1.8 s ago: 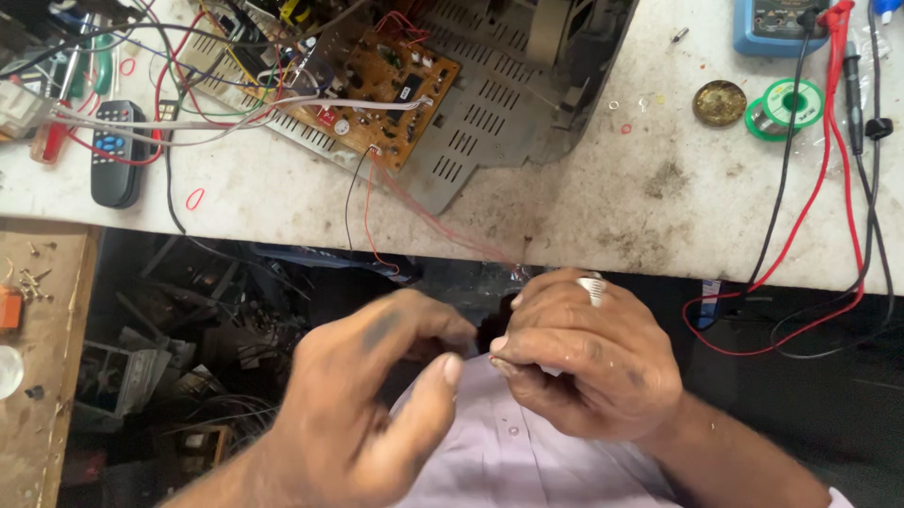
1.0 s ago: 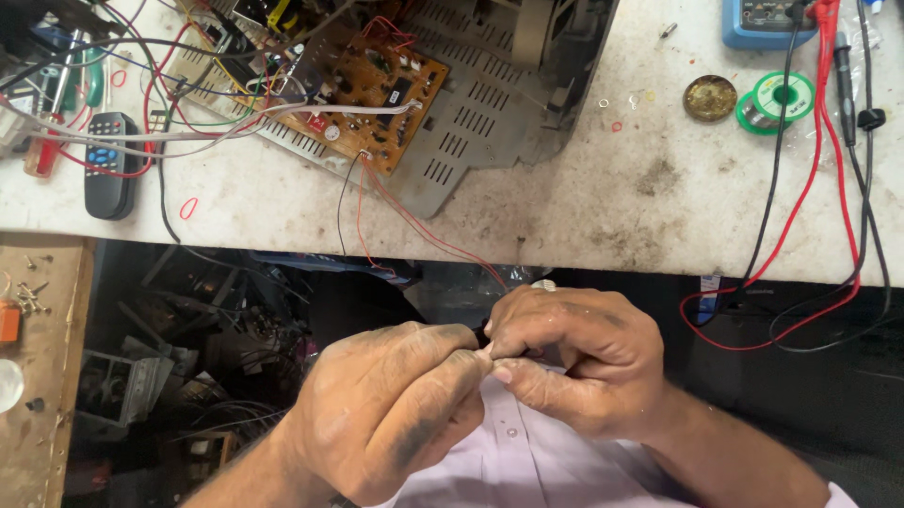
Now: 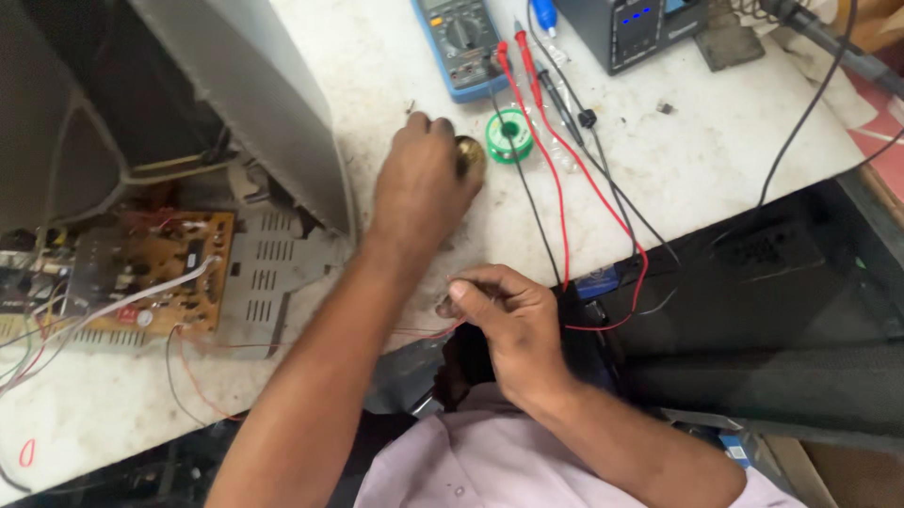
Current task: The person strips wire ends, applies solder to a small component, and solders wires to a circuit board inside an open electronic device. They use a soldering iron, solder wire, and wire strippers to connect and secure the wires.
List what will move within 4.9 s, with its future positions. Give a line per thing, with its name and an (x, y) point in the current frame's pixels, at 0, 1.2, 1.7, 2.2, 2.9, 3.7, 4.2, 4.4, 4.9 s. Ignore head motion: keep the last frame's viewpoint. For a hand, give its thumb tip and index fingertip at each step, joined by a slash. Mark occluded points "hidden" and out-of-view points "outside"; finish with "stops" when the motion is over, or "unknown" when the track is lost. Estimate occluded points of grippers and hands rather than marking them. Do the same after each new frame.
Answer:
green-handled soldering iron: hidden hidden hidden hidden (370, 282) (346, 332) (343, 310) (353, 301) (356, 301)
green solder wire spool: (508, 135) (508, 135) (508, 135) (508, 135) (508, 135) (429, 238) (426, 228) stops
round brass flux tin: (468, 158) (376, 237) (418, 157) stops
thin red wire pair: (412, 333) (416, 317) hidden hidden (413, 268) (387, 311) (377, 306) stops
left hand: (477, 155)/(450, 142) (393, 266)/(364, 214) (586, 55)/outside unknown
right hand: (461, 292)/(453, 286) (442, 274)/(441, 263) (446, 286)/(446, 274) (463, 278)/(458, 263) (464, 220)/(466, 211) (436, 277)/(436, 264) (426, 275)/(427, 265) (430, 272)/(428, 260) (429, 265)/(427, 258)

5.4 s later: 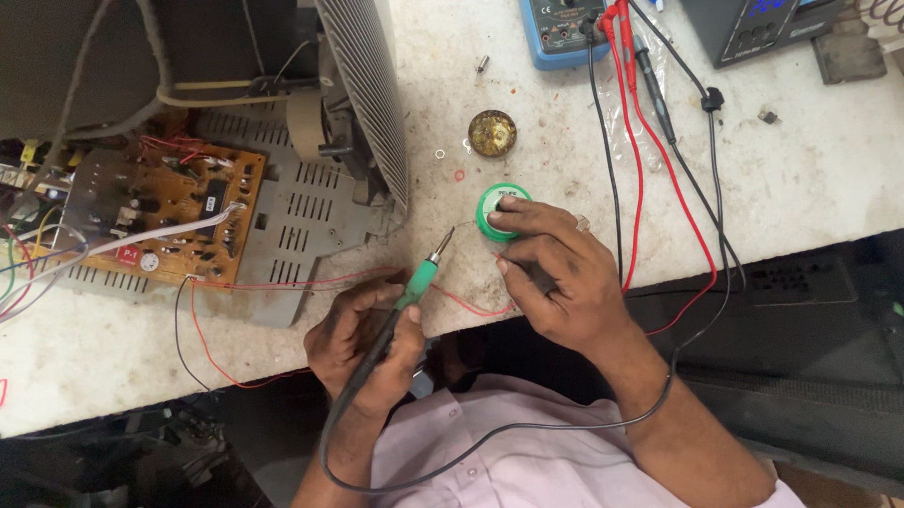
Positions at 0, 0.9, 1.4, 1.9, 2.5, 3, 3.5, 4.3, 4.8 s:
green-handled soldering iron: (415, 286) (370, 309) (392, 293) (403, 283) (379, 278) (355, 310) (376, 295) (387, 285) (390, 286)
green solder wire spool: (503, 212) (500, 214) (498, 210) (490, 207) (447, 202) (443, 222) (469, 238) (473, 220) (475, 221)
thin red wire pair: (449, 295) (435, 288) (439, 287) (442, 288) (424, 290) (415, 309) (420, 314) (422, 305) (422, 304)
left hand: (411, 307)/(391, 286) (342, 335)/(342, 306) (374, 317)/(366, 295) (391, 305)/(380, 282) (371, 307)/(358, 280) (350, 336)/(333, 309) (369, 314)/(353, 294) (382, 305)/(364, 281) (384, 303)/(363, 280)
right hand: (506, 265)/(509, 257) (501, 263)/(507, 256) (499, 259)/(505, 252) (495, 253)/(499, 248) (466, 245)/(469, 236) (462, 264)/(464, 256) (479, 273)/(481, 266) (482, 268)/(481, 257) (484, 268)/(480, 259)

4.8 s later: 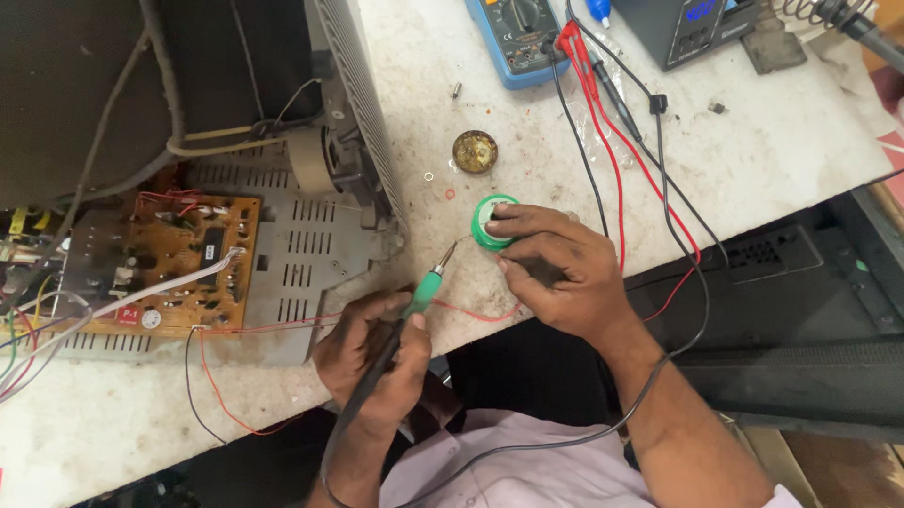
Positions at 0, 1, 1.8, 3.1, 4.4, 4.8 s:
green-handled soldering iron: (422, 295) (421, 295) (385, 320) (49, 493) outside outside
green solder wire spool: (494, 223) (497, 220) (497, 222) (347, 249) stops
thin red wire pair: (455, 308) (453, 305) (450, 306) (248, 266) (152, 270) (197, 252)
left hand: (420, 312)/(397, 293) (411, 307)/(396, 296) (348, 340)/(356, 321) outside (183, 321)/outside (220, 301)/outside
right hand: (507, 266)/(504, 257) (508, 264)/(506, 256) (514, 269)/(511, 259) (255, 54)/(287, 37) (258, 249)/(169, 258) (227, 176)/(148, 159)

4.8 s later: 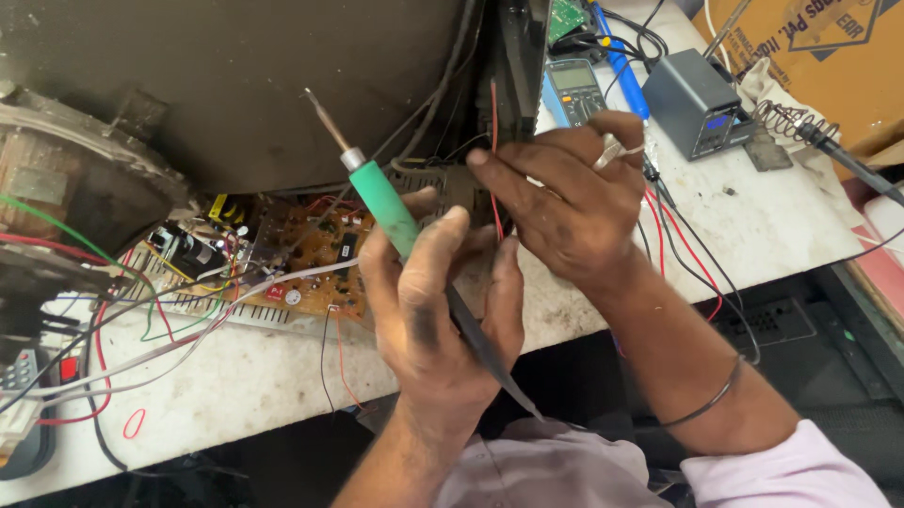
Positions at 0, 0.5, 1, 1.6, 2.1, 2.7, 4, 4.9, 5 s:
green-handled soldering iron: (388, 212) (402, 183) (447, 216) (439, 150) (480, 104) (489, 67) (484, 65) (475, 77) (474, 79)
thin red wire pair: (496, 212) (483, 174) (488, 120) (477, 130) hidden hidden (442, 244) (486, 116) (485, 118)
left hand: (500, 241)/(448, 214) (488, 211)/(459, 181) (461, 272)/(426, 208) (450, 192)/(405, 165) (474, 149)/(466, 120) (478, 111)/(479, 90) (475, 108)/(476, 79) (465, 123)/(464, 96) (466, 122)/(463, 96)
right hand: (485, 180)/(474, 162) (484, 148)/(472, 133) (488, 104)/(489, 83) (483, 95)/(495, 69) (491, 104)/(501, 84) (493, 102)/(500, 79) (490, 96)/(498, 74) stops

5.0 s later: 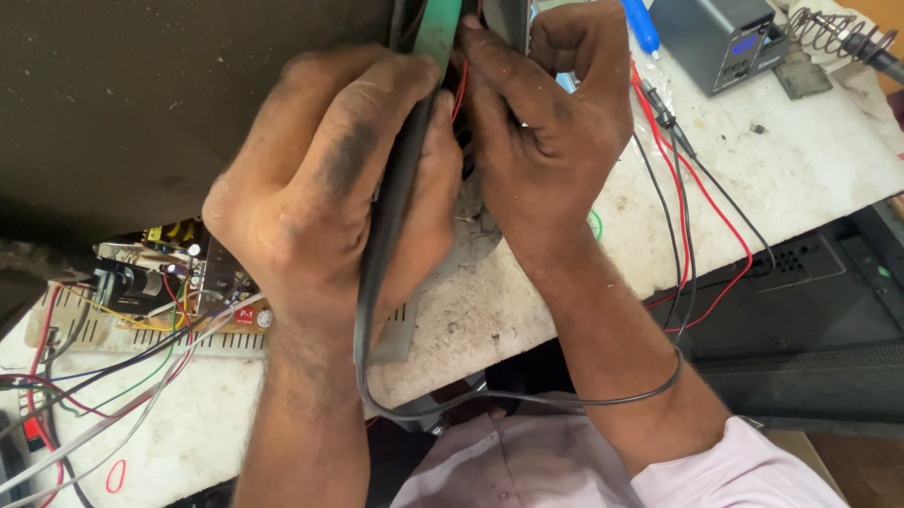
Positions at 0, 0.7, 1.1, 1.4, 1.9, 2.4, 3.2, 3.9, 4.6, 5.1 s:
green-handled soldering iron: (434, 45) (436, 54) (439, 72) (443, 39) (445, 29) (447, 28) (430, 43) (435, 42) (427, 64) (379, 280)
thin red wire pair: (460, 90) (462, 91) (459, 93) (457, 95) (431, 254) (431, 253) (456, 98) (456, 111) (449, 101) hidden
left hand: (431, 111)/(419, 77) (430, 130)/(421, 95) (428, 154)/(419, 121) (430, 112)/(431, 63) (436, 96)/(438, 52) (443, 92)/(440, 49) (421, 105)/(418, 67) (424, 109)/(419, 71) (412, 146)/(399, 105) (414, 369)/(332, 365)
right hand: (460, 52)/(468, 23) (474, 71)/(475, 51) (472, 70)/(469, 49) (473, 61)/(477, 51) (472, 54)/(471, 42) (468, 52)/(470, 41) (468, 55)/(468, 40) (465, 78)/(464, 57) (460, 96)/(467, 27) (427, 191)/(450, 76)

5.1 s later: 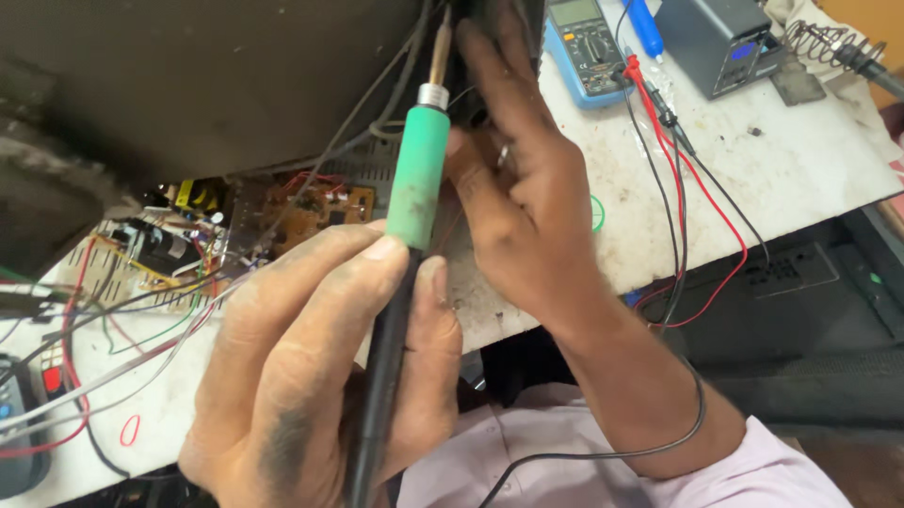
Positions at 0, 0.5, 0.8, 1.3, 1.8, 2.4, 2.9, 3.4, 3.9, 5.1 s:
green-handled soldering iron: (417, 181) (411, 164) (442, 49) outside outside (469, 16) outside outside (474, 1) (426, 156)
thin red wire pair: hidden hidden hidden (491, 163) (498, 151) (502, 153) (496, 155) (496, 154) (496, 154) (470, 111)
left hand: (439, 272)/(379, 239) (419, 232)/(369, 217) (428, 136)/(414, 101) (459, 54)/(464, 6) (458, 49)/(463, 3) (452, 81)/(446, 42) (455, 50)/(457, 7) (459, 49)/(462, 7) (452, 55)/(460, 9) (514, 257)/(488, 224)
right hand: (449, 142)/(474, 39) (441, 136)/(460, 33) (470, 99)/(462, 52) (512, 74)/(540, 63) (515, 73)/(514, 97) (517, 79)/(521, 109) (510, 78)/(513, 102) (511, 77)/(517, 101) (510, 79)/(516, 105) (478, 153)/(449, 159)

